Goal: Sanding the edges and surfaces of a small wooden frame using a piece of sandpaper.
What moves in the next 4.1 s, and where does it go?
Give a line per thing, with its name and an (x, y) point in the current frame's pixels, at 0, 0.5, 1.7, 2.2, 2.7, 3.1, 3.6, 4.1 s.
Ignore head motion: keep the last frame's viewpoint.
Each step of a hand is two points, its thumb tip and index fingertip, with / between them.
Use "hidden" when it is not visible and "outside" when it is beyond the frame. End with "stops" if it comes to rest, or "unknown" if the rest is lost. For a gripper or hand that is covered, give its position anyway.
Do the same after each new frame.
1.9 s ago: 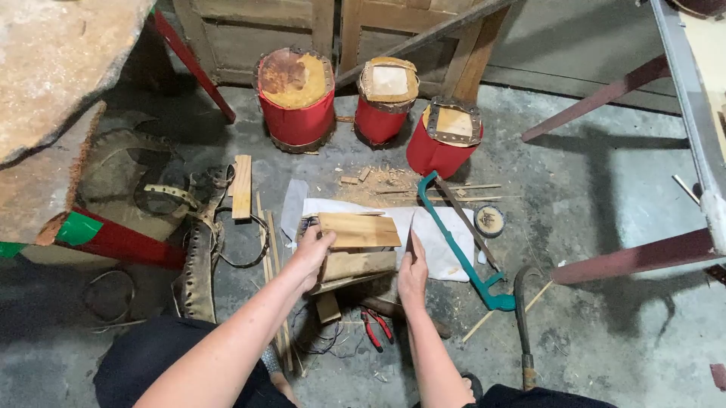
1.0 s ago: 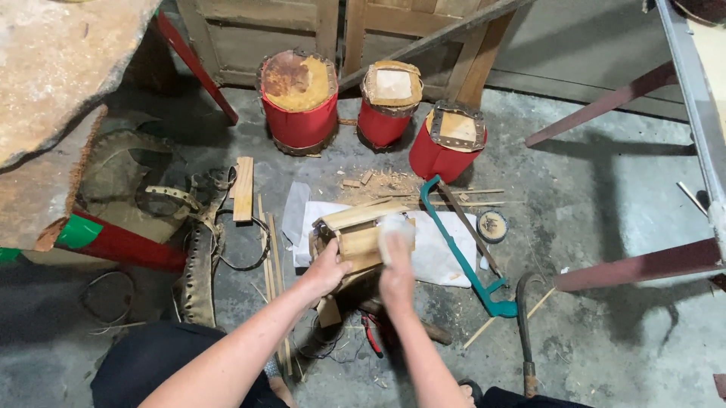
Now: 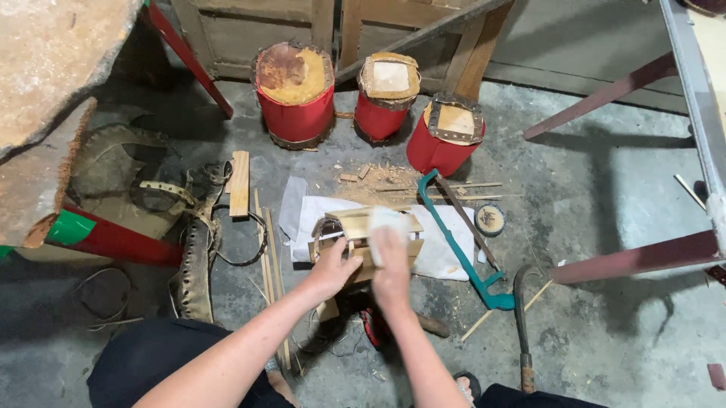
piece of sandpaper: (388, 230) (372, 233) (386, 230) (362, 229) (400, 232) (391, 234) (356, 241) (385, 235)
left hand: (362, 259)/(360, 243) (360, 255)/(349, 236) (355, 251)/(360, 250) (351, 257)/(351, 269) (357, 263)/(342, 262) (357, 246)/(346, 236) (349, 251)/(343, 244) (351, 266)/(349, 250)
right hand: (388, 259)/(373, 234) (383, 267)/(355, 239) (381, 255)/(373, 234) (367, 255)/(349, 236) (392, 258)/(389, 229) (383, 260)/(378, 234) (363, 274)/(342, 247) (385, 262)/(367, 239)

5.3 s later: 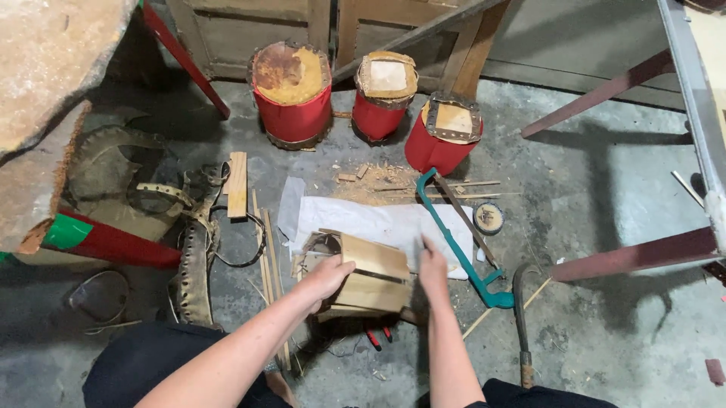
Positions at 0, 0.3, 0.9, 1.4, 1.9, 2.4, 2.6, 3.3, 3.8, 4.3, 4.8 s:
small slatted wooden drum frame: (358, 273) (380, 262) (355, 239) (359, 244) (359, 241) (357, 253) (357, 253) (363, 241) (345, 235) (344, 242) (349, 238)
piece of sandpaper: (419, 249) (457, 229) (367, 227) (390, 228) (410, 233) (384, 238) (388, 238) (447, 236) (368, 233) (397, 235) (397, 237)
left hand: (353, 265)/(352, 260) (362, 250)/(357, 245) (351, 261)/(354, 259) (357, 271)/(354, 275) (361, 252)/(340, 234) (352, 241)/(344, 235) (346, 242)/(337, 238) (361, 245)/(360, 245) (355, 262)/(359, 255) (361, 282)/(362, 273) (357, 277)/(355, 258)
right hand: (424, 255)/(419, 236) (458, 236)/(461, 225) (366, 257)/(348, 234) (385, 255)/(369, 229) (396, 257)/(392, 230) (384, 271)/(369, 239) (389, 268)/(367, 240) (448, 241)/(451, 230) (368, 263)/(350, 244) (395, 256)/(386, 237) (389, 257)/(386, 233)

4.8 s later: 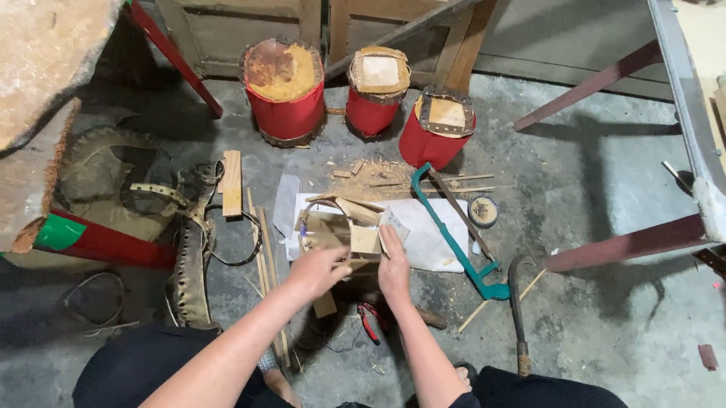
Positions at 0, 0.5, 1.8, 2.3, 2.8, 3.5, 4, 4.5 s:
small slatted wooden drum frame: (345, 232) (346, 246) (349, 226) (350, 229) (348, 240) (343, 245) (353, 252) (347, 231)
piece of sandpaper: (392, 230) (388, 233) (400, 225) (373, 226) (381, 227) (383, 232) (406, 241) (397, 224)
left hand: (353, 270)/(351, 252) (347, 234)/(328, 218) (349, 256)/(347, 221) (344, 247)/(325, 213) (362, 247)/(356, 241) (343, 240)/(335, 245) (347, 256)/(348, 254) (354, 267)/(350, 270)
right hand: (385, 251)/(381, 227) (379, 254)/(375, 230) (393, 247)/(389, 224) (372, 255)/(361, 233) (379, 257)/(375, 231) (381, 258)/(365, 237) (413, 252)/(407, 233) (392, 247)/(388, 225)

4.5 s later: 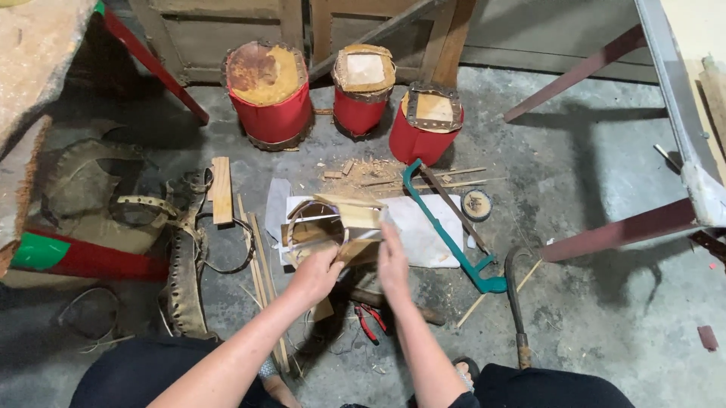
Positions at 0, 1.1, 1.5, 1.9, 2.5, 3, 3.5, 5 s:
small slatted wooden drum frame: (337, 231) (335, 230) (334, 246) (330, 246) (328, 248) (345, 239) (335, 244) (341, 243)
piece of sandpaper: (387, 222) (381, 227) (377, 232) (380, 235) (345, 238) (410, 226) (379, 232) (345, 226)
left hand: (345, 267)/(342, 271) (346, 262)/(333, 222) (345, 256)/(326, 230) (336, 261)/(319, 230) (334, 252)/(322, 234) (340, 263)/(338, 238) (341, 282)/(337, 257) (340, 259)/(345, 253)
right hand: (383, 245)/(378, 223) (376, 248)/(373, 225) (367, 255)/(366, 229) (373, 254)/(369, 232) (343, 262)/(329, 242) (412, 231)/(413, 213) (367, 249)/(361, 231) (347, 257)/(331, 235)

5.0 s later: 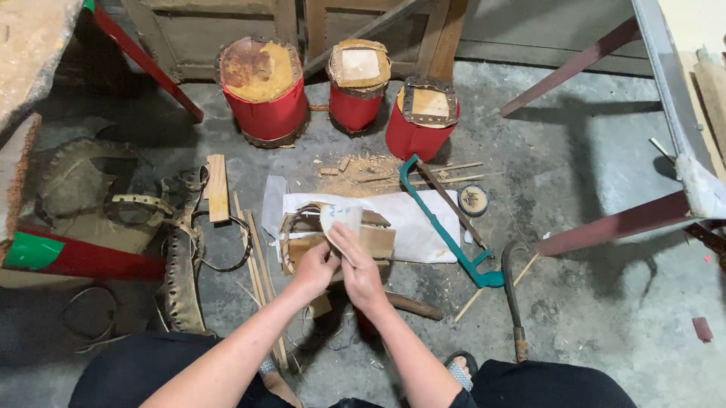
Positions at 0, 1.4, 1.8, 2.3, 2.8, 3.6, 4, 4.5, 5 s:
small slatted wooden drum frame: (338, 239) (333, 233) (332, 234) (331, 243) (332, 245) (331, 250) (332, 250) (327, 244) (322, 240)
piece of sandpaper: (341, 222) (370, 217) (361, 221) (344, 230) (365, 230) (377, 231) (388, 235) (361, 220) (342, 223)
left hand: (338, 255)/(342, 249) (341, 254)/(333, 239) (331, 212)/(318, 213) (325, 228)/(317, 224) (322, 236)/(313, 233) (323, 237)/(316, 235) (321, 237)/(315, 235) (351, 266)/(348, 257) (333, 254)/(331, 239)
right hand: (344, 253)/(327, 231) (369, 243)/(363, 218) (362, 249)/(352, 225) (344, 260)/(330, 238) (362, 250)/(348, 231) (372, 256)/(360, 234) (394, 255)/(383, 233) (364, 252)/(351, 231) (350, 260)/(329, 235)

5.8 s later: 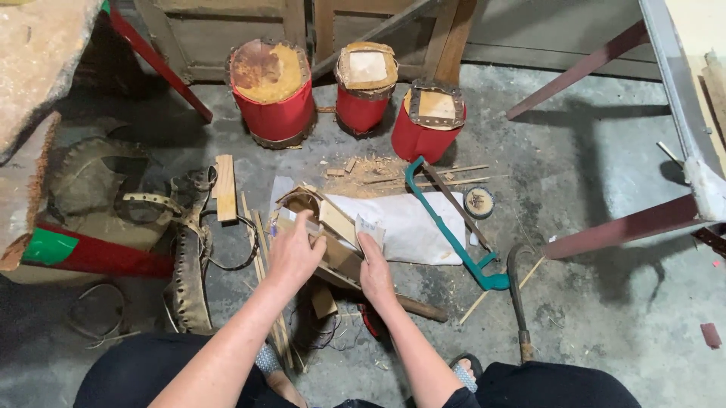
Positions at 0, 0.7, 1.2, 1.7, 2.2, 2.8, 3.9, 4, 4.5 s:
small slatted wooden drum frame: (328, 236) (340, 238) (347, 226) (344, 227) (336, 228) (344, 226) (345, 237) stops
piece of sandpaper: (370, 233) (398, 221) (363, 220) (368, 219) (384, 221) (393, 228) (435, 247) (427, 261) (433, 279)
left hand: (325, 242)/(314, 218) (342, 237)/(328, 223) (346, 250)/(339, 227) (348, 256)/(346, 237) (323, 238)/(307, 231) (334, 217)/(326, 217) (324, 240)/(324, 226) (322, 240)/(324, 228) (327, 221)/(318, 228)
right hand: (368, 263)/(359, 234) (401, 241)/(397, 210) (358, 250)/(344, 226) (368, 244)/(349, 225) (383, 251)/(371, 226) (392, 258)/(382, 229) (424, 271)/(428, 252) (420, 280)/(424, 261) (395, 231)/(392, 235)

